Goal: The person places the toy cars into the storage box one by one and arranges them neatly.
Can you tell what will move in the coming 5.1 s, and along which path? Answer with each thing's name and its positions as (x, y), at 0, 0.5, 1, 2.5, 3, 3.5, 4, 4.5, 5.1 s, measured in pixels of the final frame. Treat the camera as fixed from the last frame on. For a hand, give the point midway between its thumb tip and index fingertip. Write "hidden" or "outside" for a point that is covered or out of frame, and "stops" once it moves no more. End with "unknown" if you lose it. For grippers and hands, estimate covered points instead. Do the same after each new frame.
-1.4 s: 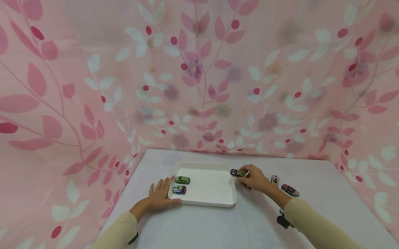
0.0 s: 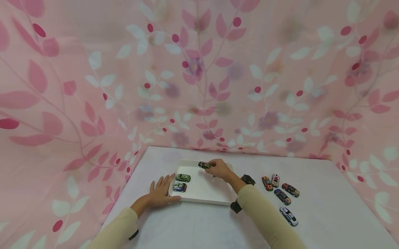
black and green toy race car: (205, 165) (199, 168) (194, 168) (188, 170) (185, 170) stops
right hand: (204, 169) (197, 171) (193, 171) (190, 170) (189, 170) (187, 170) (186, 167) (201, 157) (235, 154)

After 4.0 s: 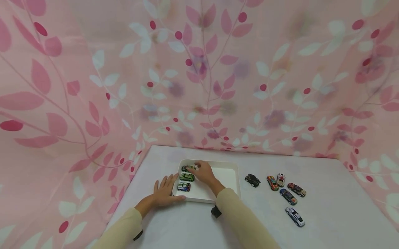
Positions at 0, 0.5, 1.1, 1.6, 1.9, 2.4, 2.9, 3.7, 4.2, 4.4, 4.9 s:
right hand: (190, 167) (205, 157) (240, 153) (248, 155) (256, 157) (257, 163) (254, 168) (248, 175) (248, 181) (249, 182) (249, 178)

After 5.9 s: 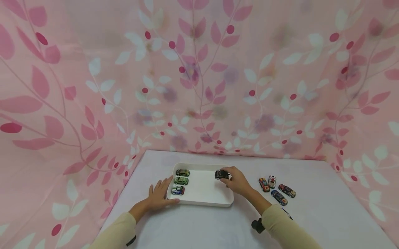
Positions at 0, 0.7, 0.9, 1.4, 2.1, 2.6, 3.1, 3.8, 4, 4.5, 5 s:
black toy armored car: (223, 175) (217, 182) (214, 180) (211, 180) (200, 189) stops
right hand: (219, 176) (210, 183) (208, 182) (204, 181) (198, 193) (196, 193) (196, 193) (196, 193) (196, 194) (196, 193) (196, 186)

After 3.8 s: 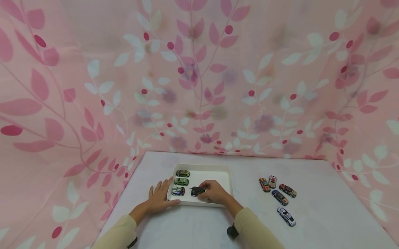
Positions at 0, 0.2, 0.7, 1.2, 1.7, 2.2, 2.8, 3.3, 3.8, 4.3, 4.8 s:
right hand: (197, 194) (197, 194) (197, 194) (197, 186) (206, 171) (235, 170) (284, 165) (286, 177) (293, 189) (287, 184) (274, 195)

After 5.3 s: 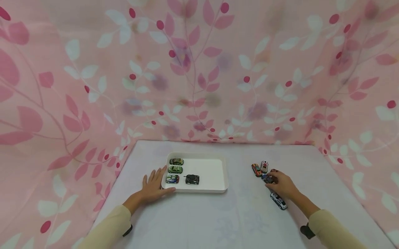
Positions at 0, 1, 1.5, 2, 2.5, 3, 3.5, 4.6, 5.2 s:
blue and orange toy car: (270, 178) (259, 172) (245, 165) (235, 164) (221, 161) (210, 164) (204, 167) (196, 171) (195, 171)
right hand: (265, 182) (255, 176) (243, 168) (232, 166) (217, 163) (206, 167) (201, 171) (194, 173) (196, 173)

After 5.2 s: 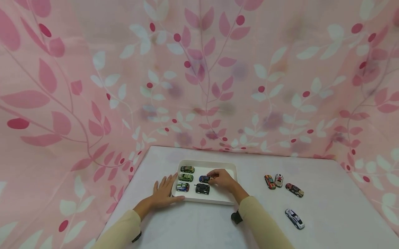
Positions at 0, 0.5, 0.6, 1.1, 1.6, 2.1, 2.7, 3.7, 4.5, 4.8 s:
right hand: (206, 180) (206, 180) (205, 180) (204, 180) (203, 180) (204, 173) (223, 172) (253, 196) (268, 211) (271, 215)

